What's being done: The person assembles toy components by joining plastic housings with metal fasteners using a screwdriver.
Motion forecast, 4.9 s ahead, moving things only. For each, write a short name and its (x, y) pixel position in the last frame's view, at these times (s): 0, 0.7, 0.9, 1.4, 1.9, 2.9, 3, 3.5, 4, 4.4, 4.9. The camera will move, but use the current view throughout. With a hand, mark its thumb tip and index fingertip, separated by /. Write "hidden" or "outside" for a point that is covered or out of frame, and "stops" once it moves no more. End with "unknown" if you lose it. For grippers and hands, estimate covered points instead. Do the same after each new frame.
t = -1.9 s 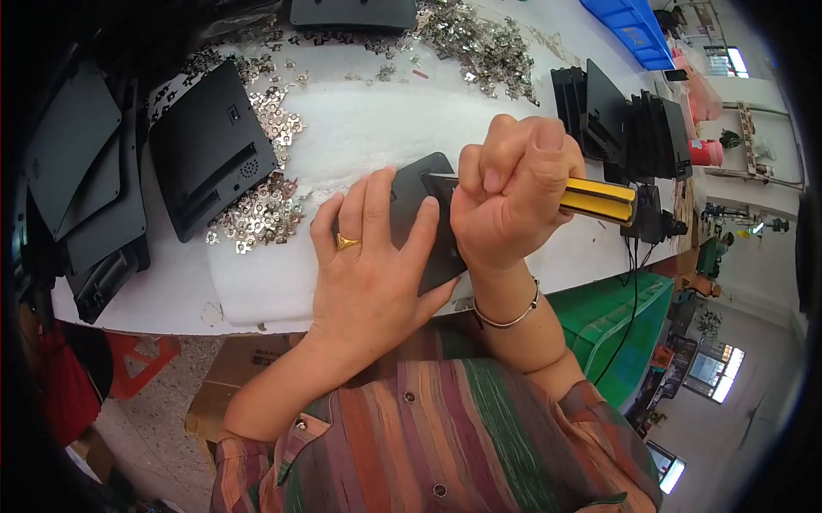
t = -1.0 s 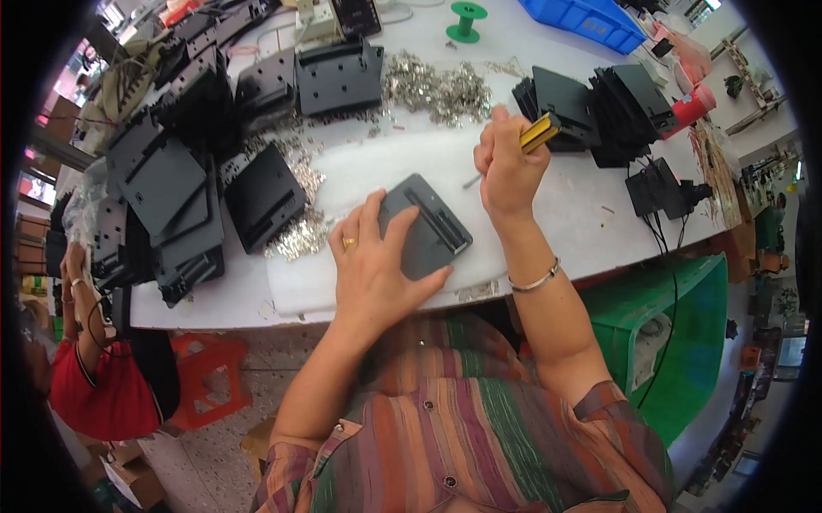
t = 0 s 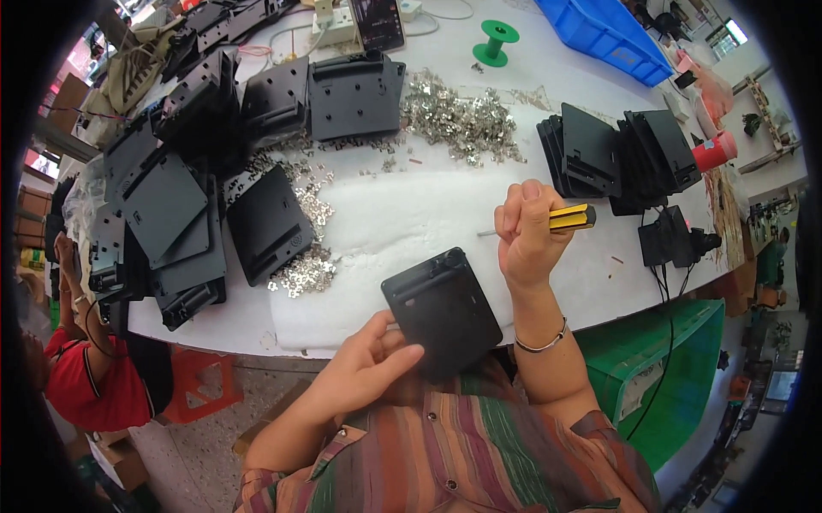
yellow and black screwdriver: (557, 221) (558, 229) (577, 238) (483, 284) (510, 237) (456, 277) (450, 278) (463, 285) (444, 275) (470, 241) (412, 294)
black plastic housing: (442, 314) (449, 319) (457, 318) (457, 305) (463, 302) (446, 294) (445, 294) (448, 296) (447, 291) (459, 294) (452, 279)
left hand: (416, 345)/(420, 311) (435, 390)/(453, 343) (445, 385)/(458, 332) (475, 380)/(459, 322) (477, 376)/(461, 320) (476, 369)/(456, 314) (476, 370)/(455, 316) (475, 367)/(457, 315) (471, 361)/(456, 321) (471, 363)/(459, 323) (467, 360)/(450, 330)
right hand: (526, 184)/(530, 226) (525, 197)/(528, 231) (541, 218)/(545, 238) (472, 292)/(477, 263) (504, 245)/(510, 221) (460, 284)/(451, 249) (456, 286)/(444, 253) (461, 298)/(428, 264) (466, 282)/(434, 255) (461, 251)/(450, 209) (427, 302)/(409, 272)

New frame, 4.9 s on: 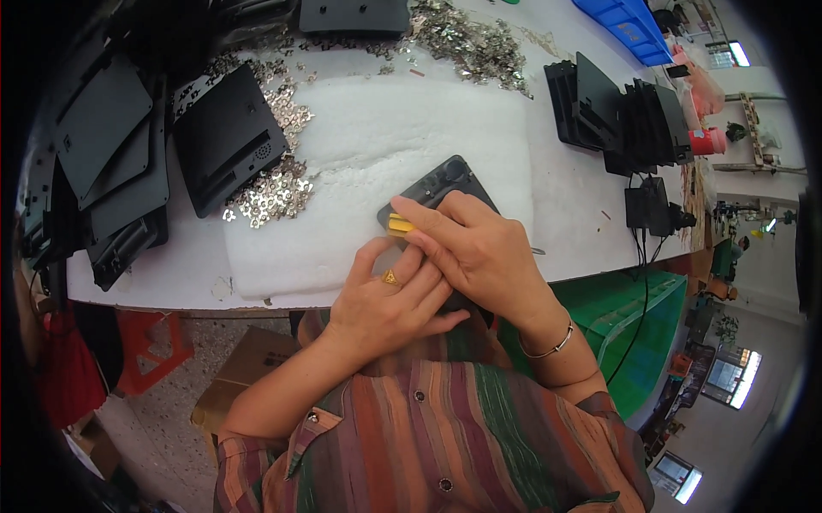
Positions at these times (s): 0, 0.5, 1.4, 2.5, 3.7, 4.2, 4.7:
yellow and black screwdriver: (405, 226) (479, 177) (567, 158) (614, 142) (618, 152) (646, 333) (670, 415)
black plastic housing: (443, 212) (443, 228) (456, 219) (580, 111) (591, 111) (599, 109) (599, 109)
left hand: (456, 306)/(440, 271) (431, 300)/(447, 259) (415, 239)/(453, 217) (543, 112)/(578, 99) (593, 60)/(575, 30) unknown
right hand: (421, 236)/(403, 198) (488, 184)/(485, 158) (560, 156)/(549, 127) (607, 129)/(617, 119) (612, 140)/(627, 129) (679, 439)/(667, 416) (695, 496)/(691, 478)

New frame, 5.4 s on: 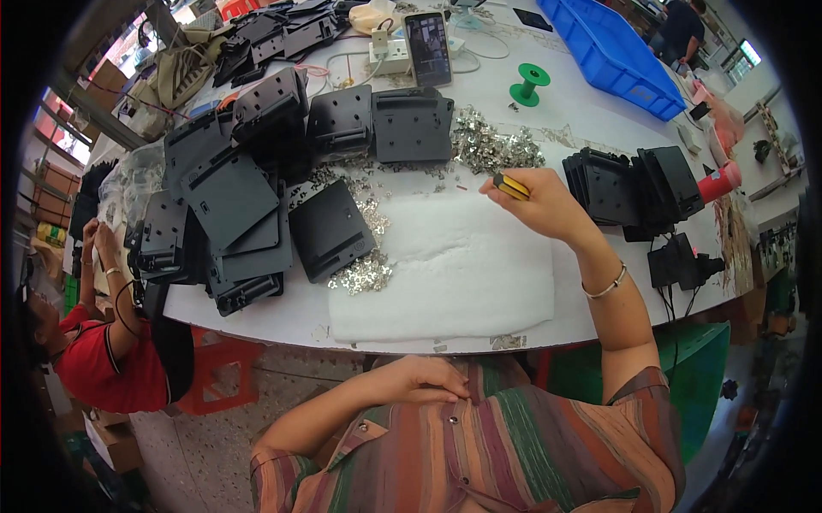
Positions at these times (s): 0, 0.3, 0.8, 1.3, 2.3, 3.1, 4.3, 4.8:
yellow and black screwdriver: (516, 190) (471, 155) (369, 253) (379, 254) (515, 185) (493, 183) (486, 259) (480, 255)
black plastic housing: (330, 231) (330, 231) (324, 232) (333, 227) (480, 290) stops
left hand: (451, 400)/(474, 386) (444, 399)/(463, 395) (413, 380)/(419, 369) (379, 331)/(377, 321) (466, 304)/(459, 258) (481, 325)/(472, 288) (441, 252)/(443, 237) (436, 248)/(435, 231)
right hand: (490, 195)/(488, 192) (457, 158)/(463, 152) (371, 257)/(352, 236) (388, 261)/(367, 237) (511, 191)/(513, 181) (488, 186)/(494, 177) (458, 263)/(452, 244) (449, 259)/(446, 238)

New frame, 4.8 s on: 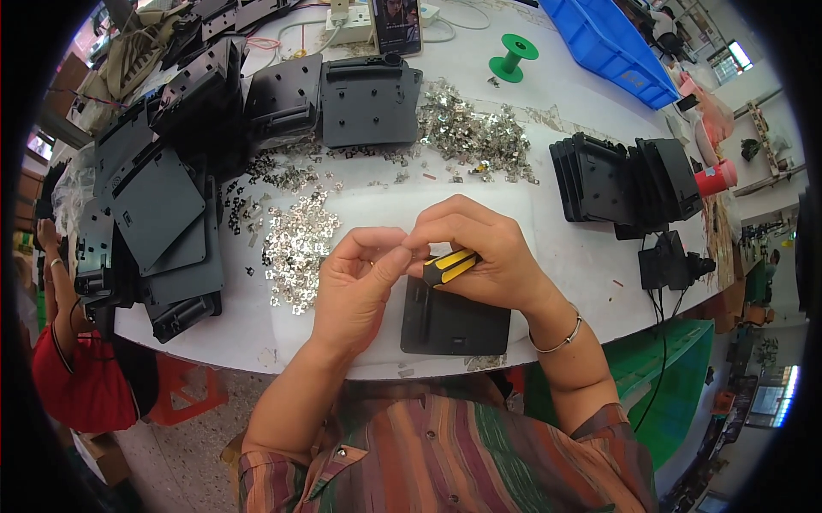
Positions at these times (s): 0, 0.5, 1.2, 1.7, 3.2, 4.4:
yellow and black screwdriver: (457, 265) (494, 244) (452, 274) (454, 288) (546, 240) (507, 236)
small metal clip: (410, 244) (450, 235) hidden hidden hidden hidden
left hand: (402, 254)/(400, 231) (422, 288)/(420, 248) (439, 321)/(425, 298) (439, 320)/(424, 305) (427, 322)/(430, 286) (448, 331)/(431, 298)
right hand: (417, 268)/(413, 244) (465, 251)/(462, 235) (443, 274)/(429, 258) (442, 277)/(436, 264) (516, 228)/(486, 232) (479, 236)/(468, 267)

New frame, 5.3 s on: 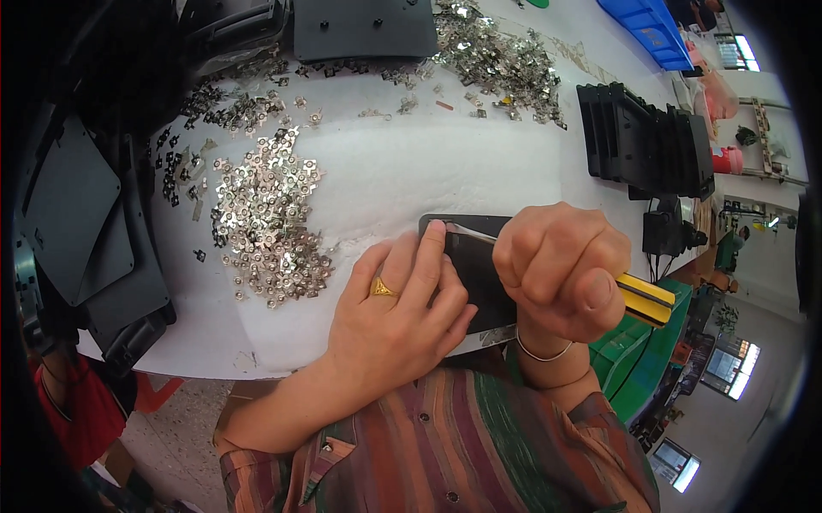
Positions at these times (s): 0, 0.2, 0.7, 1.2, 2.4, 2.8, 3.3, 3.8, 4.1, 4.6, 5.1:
yellow and black screwdriver: (629, 295) (619, 291) (619, 299) (626, 271) (617, 298) (592, 292) (590, 273) (582, 246) (613, 286) (572, 305) (620, 272)
left hand: (461, 304)/(442, 268) (459, 304)/(439, 268) (459, 302)/(442, 271) (450, 301)/(442, 265) (449, 299)/(442, 268) (446, 294)/(439, 263) (451, 285)/(442, 258) (452, 292)/(442, 255) (454, 293)/(445, 257) (455, 299)/(448, 258) (439, 285)/(445, 246)
right hand: (598, 281)/(568, 295) (574, 278)/(558, 295) (568, 291)/(554, 297) (581, 251)/(561, 265) (565, 286)/(553, 294) (506, 255)/(508, 270) (505, 241)/(512, 267) (489, 208)/(497, 242) (546, 258)/(542, 271) (465, 269)/(502, 274) (562, 238)/(553, 259)

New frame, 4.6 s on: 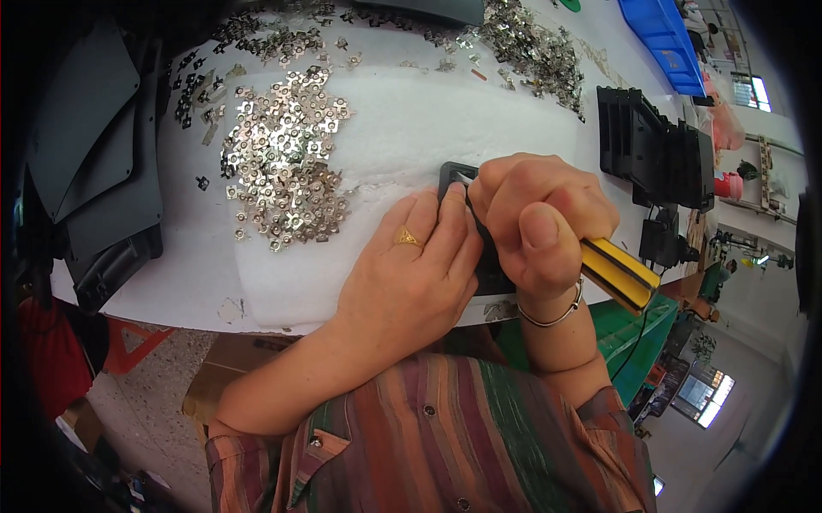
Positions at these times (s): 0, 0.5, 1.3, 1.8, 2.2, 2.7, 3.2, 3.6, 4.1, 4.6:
yellow and black screwdriver: (601, 263) (641, 240) (592, 244) (694, 230) (704, 224) (357, 179) (535, 124) (526, 157) (520, 188) (501, 211)
black plastic housing: (487, 236) (491, 230) (482, 230) (483, 269) (430, 210) (445, 234) (449, 226) stops
small metal clip: hidden hidden hidden hidden hidden hidden (465, 150) (479, 167) (489, 176) hidden
left hand: (464, 266)/(464, 222) (450, 250)/(463, 209) (456, 256)/(459, 212) (448, 227)/(483, 160) (521, 257)/(537, 249) (494, 284)/(507, 224) (501, 284)/(502, 208) (470, 287)/(462, 196) unknown
right hand: (502, 213)/(531, 231) (594, 197)/(577, 225) (510, 185)/(520, 219) (685, 171)/(652, 201) (695, 173)/(670, 210) (373, 185)/(368, 166) (476, 151)/(479, 138) (491, 171)/(492, 161) (501, 194)/(507, 173) (515, 194)/(519, 191)

